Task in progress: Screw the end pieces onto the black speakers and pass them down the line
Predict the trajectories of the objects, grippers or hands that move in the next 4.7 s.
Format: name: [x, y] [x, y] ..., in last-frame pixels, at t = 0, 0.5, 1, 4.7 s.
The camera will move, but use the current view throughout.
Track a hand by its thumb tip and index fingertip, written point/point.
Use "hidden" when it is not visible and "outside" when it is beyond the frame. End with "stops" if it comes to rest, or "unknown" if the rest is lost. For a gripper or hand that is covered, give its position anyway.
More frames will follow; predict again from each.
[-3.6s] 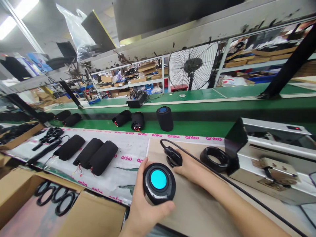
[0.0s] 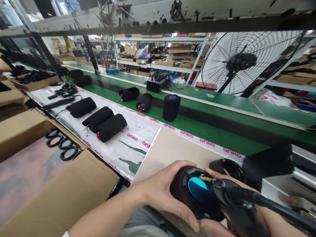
black cylindrical speaker with blue end: [197, 194] [196, 193] [197, 195] [248, 212]
left hand: outside/[201, 169] outside/[202, 167] outside/[201, 168] outside/[239, 180]

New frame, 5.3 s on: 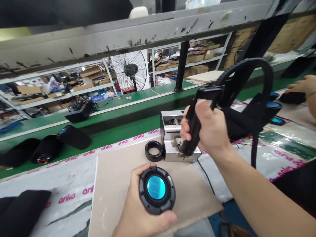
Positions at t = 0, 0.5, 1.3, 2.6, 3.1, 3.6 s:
black corded electric screwdriver: [198, 120] hidden [125, 110] hidden hidden [217, 111]
left hand: [174, 215]/[150, 166] [175, 216]/[148, 168] [178, 215]/[149, 168] [176, 216]/[149, 167] [180, 221]/[152, 166] [172, 211]/[147, 164]

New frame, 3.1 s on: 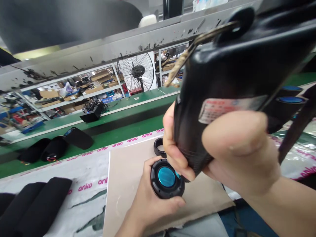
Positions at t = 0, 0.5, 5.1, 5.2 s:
black cylindrical speaker with blue end: [79, 138] [79, 138] [127, 191] [125, 193]
black corded electric screwdriver: hidden [219, 104] [156, 147] [156, 147]
left hand: [188, 205]/[161, 159] [181, 199]/[157, 158] [158, 210]/[132, 160] [157, 208]/[131, 160]

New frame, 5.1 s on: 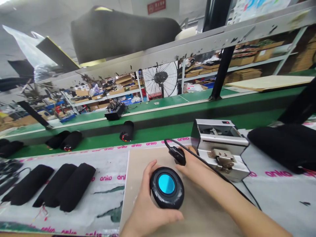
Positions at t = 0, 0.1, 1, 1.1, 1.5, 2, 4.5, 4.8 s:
black cylindrical speaker with blue end: [166, 189] [166, 190] [168, 192] [169, 193] [170, 189] [169, 190] [191, 193] [208, 196]
black corded electric screwdriver: [178, 155] [177, 155] [180, 152] [183, 153] [192, 177] [194, 178] hidden [252, 129]
left hand: [184, 220]/[154, 163] [183, 218]/[153, 163] [181, 218]/[158, 167] [181, 219]/[159, 168] [183, 223]/[163, 165] [185, 226]/[151, 156] [211, 221]/[184, 171] [235, 230]/[201, 171]
right hand: [176, 162]/[176, 151] [176, 161]/[178, 150] [177, 157]/[180, 151] [177, 159]/[181, 150] [177, 196]/[176, 164] [182, 202]/[172, 167] unknown

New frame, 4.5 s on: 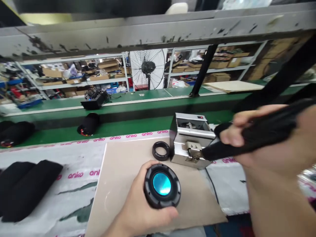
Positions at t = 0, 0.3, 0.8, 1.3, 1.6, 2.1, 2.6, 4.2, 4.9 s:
black cylindrical speaker with blue end: [162, 187] [177, 188] stops
black corded electric screwdriver: hidden [224, 124] [228, 125] [236, 110] hidden [217, 93] [226, 123] hidden [224, 126]
left hand: [177, 213]/[158, 165] [196, 218]/[174, 164] [196, 214]/[174, 164] [197, 212]/[176, 166] [196, 216]/[174, 166] [195, 216]/[174, 164] [197, 216]/[170, 160] [198, 211]/[175, 166] [194, 213]/[171, 164]

